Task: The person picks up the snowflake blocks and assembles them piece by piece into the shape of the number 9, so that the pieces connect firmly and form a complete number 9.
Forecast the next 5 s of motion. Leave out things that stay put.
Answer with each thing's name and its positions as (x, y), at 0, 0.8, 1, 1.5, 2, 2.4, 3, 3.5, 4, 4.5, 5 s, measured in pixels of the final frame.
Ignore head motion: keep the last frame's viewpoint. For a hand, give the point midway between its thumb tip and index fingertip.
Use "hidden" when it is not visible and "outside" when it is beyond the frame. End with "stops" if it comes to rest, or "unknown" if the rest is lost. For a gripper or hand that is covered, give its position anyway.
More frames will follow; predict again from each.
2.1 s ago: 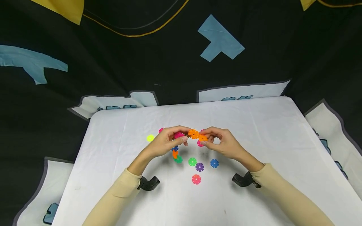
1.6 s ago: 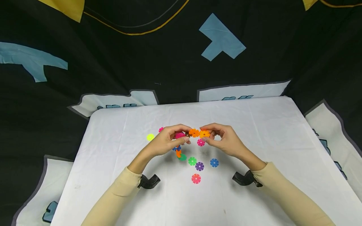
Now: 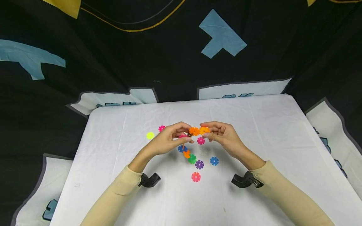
multicolored snowflake block chain: (183, 137) (180, 145) (178, 147) (186, 146) (185, 145) (185, 146) (182, 144) (177, 145) (173, 140) (175, 140) (177, 140)
light orange snowflake block: (205, 131) (202, 136) (202, 136) (200, 135) (199, 135) (200, 136) (197, 136) (192, 136) (190, 136) (191, 137) (192, 138)
magenta snowflake block: hidden hidden (204, 129) (204, 129) (204, 129) (204, 129) (204, 129) (204, 129) (207, 131) (201, 136) (201, 137)
right hand: (198, 130) (195, 135) (194, 136) (194, 135) (192, 135) (193, 134) (197, 132) (201, 131) (202, 132) (196, 138) (196, 139)

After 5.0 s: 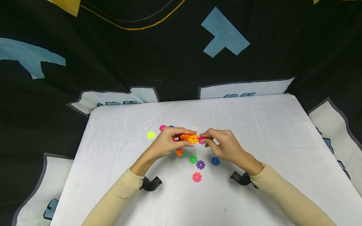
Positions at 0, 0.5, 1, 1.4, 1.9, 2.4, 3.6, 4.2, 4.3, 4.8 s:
multicolored snowflake block chain: (178, 141) (180, 140) (174, 139) (171, 142) (174, 141) (176, 149) (185, 148) (177, 145) (171, 145) (168, 145)
light orange snowflake block: (193, 139) (193, 136) (185, 136) (183, 138) (185, 136) (183, 135) hidden hidden hidden hidden
magenta snowflake block: (203, 138) (202, 135) (193, 132) (192, 136) (194, 135) (194, 135) (193, 134) (187, 132) (179, 130) (174, 135)
bright pink snowflake block: (202, 142) (202, 142) (202, 142) (205, 134) (204, 135) (201, 136) (200, 133) (194, 134) (187, 129) (182, 136)
left hand: (189, 139) (190, 137) (185, 137) (184, 139) (186, 137) (186, 134) (186, 136) (181, 132) (177, 129) (178, 136)
right hand: (197, 140) (197, 132) (197, 141) (200, 135) (200, 134) (197, 135) (195, 133) (191, 131) (195, 129) (200, 152)

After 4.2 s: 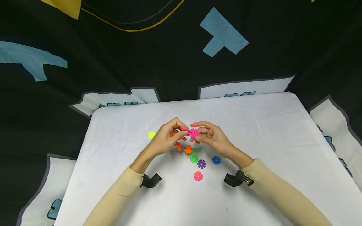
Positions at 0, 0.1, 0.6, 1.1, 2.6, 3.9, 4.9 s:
multicolored snowflake block chain: (178, 144) (172, 144) (169, 145) (173, 146) (177, 148) (178, 150) (183, 150)
magenta snowflake block: (186, 131) (179, 129) (175, 134) (177, 137) (183, 136) hidden hidden
bright pink snowflake block: (194, 133) (187, 129) (182, 136) (184, 136) (192, 137) (189, 133) (185, 133)
white snowflake block: (205, 151) (205, 151) (205, 151) (206, 149) (200, 135) (196, 130) (191, 127)
blue snowflake block: (216, 160) (216, 160) (216, 160) (216, 160) (216, 160) (218, 159) (219, 137)
left hand: (181, 132) (177, 129) (178, 135) (181, 137) (189, 137) (189, 132) (187, 126)
right hand: (191, 130) (195, 129) (200, 151) (203, 149) (195, 138) (208, 162) (212, 137)

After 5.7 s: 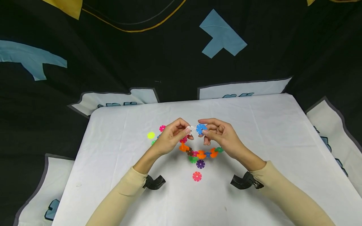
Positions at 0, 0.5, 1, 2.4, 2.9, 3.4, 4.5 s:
multicolored snowflake block chain: (188, 151) (190, 150) (188, 146) (189, 146) (174, 144) (162, 148) (176, 149)
bright pink snowflake block: (185, 137) (186, 139) hidden hidden (172, 132) (160, 133) (176, 138)
white snowflake block: (191, 129) (192, 130) (193, 132) (194, 134) (175, 123) (166, 130) (182, 136)
blue snowflake block: (201, 129) (202, 130) (202, 130) (203, 136) (183, 124) (175, 131) (190, 136)
purple snowflake block: (200, 164) (200, 164) (200, 164) (200, 164) (200, 164) (200, 164) (200, 134)
left hand: (186, 130) (187, 131) (188, 133) (189, 139) (174, 123) (172, 132) (186, 137)
right hand: (196, 128) (197, 128) (196, 128) (195, 135) (203, 124) (196, 164) (194, 137)

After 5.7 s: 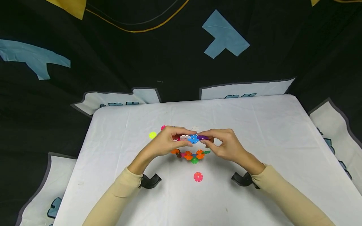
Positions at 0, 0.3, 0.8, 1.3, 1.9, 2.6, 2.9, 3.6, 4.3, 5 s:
multicolored snowflake block chain: (178, 153) (177, 153) (181, 152) (164, 142) (162, 141) (173, 148) (181, 147) (184, 154) (185, 153) (184, 151)
white snowflake block: (185, 137) (184, 138) (185, 134) (164, 125) (165, 125) hidden hidden hidden hidden hidden
blue snowflake block: (193, 139) (193, 140) (194, 135) (172, 126) (173, 127) (187, 134) (186, 131) (188, 134) (188, 139) (188, 141)
purple snowflake block: (203, 137) (200, 138) (201, 134) (179, 123) (181, 123) (193, 132) (194, 131) (193, 130) (194, 133) (194, 134)
coral pink snowflake block: (198, 177) (198, 177) (198, 177) (198, 177) (201, 172) (202, 132) (203, 129) (203, 130) (203, 133) (201, 135)
left hand: (189, 140) (189, 141) (189, 135) (173, 126) (174, 127) (185, 131) (188, 133) (185, 129) (186, 134) (187, 136)
right hand: (195, 140) (194, 140) (194, 135) (195, 173) (197, 171) (198, 132) (199, 130) (198, 130) (196, 133) (195, 134)

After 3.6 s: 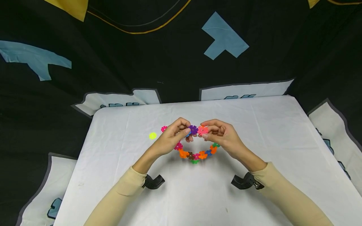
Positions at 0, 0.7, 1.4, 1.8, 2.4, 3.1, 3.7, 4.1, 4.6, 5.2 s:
multicolored snowflake block chain: (184, 154) (185, 154) (184, 151) (171, 153) (158, 148) (169, 150) (174, 154) (179, 158) (180, 156) (182, 161)
blue snowflake block: (188, 134) (188, 139) (188, 141) hidden hidden (166, 136) (172, 139) (175, 140) (180, 142) (181, 141)
purple snowflake block: (193, 130) (193, 133) (194, 134) (178, 131) (161, 126) (174, 135) (182, 137) (182, 134) (185, 134) (186, 133)
coral pink snowflake block: (203, 131) (203, 134) (201, 135) (187, 131) (169, 125) (181, 132) (189, 137) (190, 135) (192, 135) (194, 133)
light green snowflake block: (195, 161) (195, 161) (195, 161) (195, 161) (195, 160) (211, 135) (200, 134) (200, 133) (202, 131) (203, 130)
left hand: (185, 129) (186, 134) (187, 136) (180, 129) (167, 127) (178, 134) (186, 137) (186, 136) (185, 134) (186, 131)
right hand: (198, 130) (196, 133) (195, 134) (202, 127) (190, 162) (206, 136) (195, 136) (196, 134) (197, 132) (199, 132)

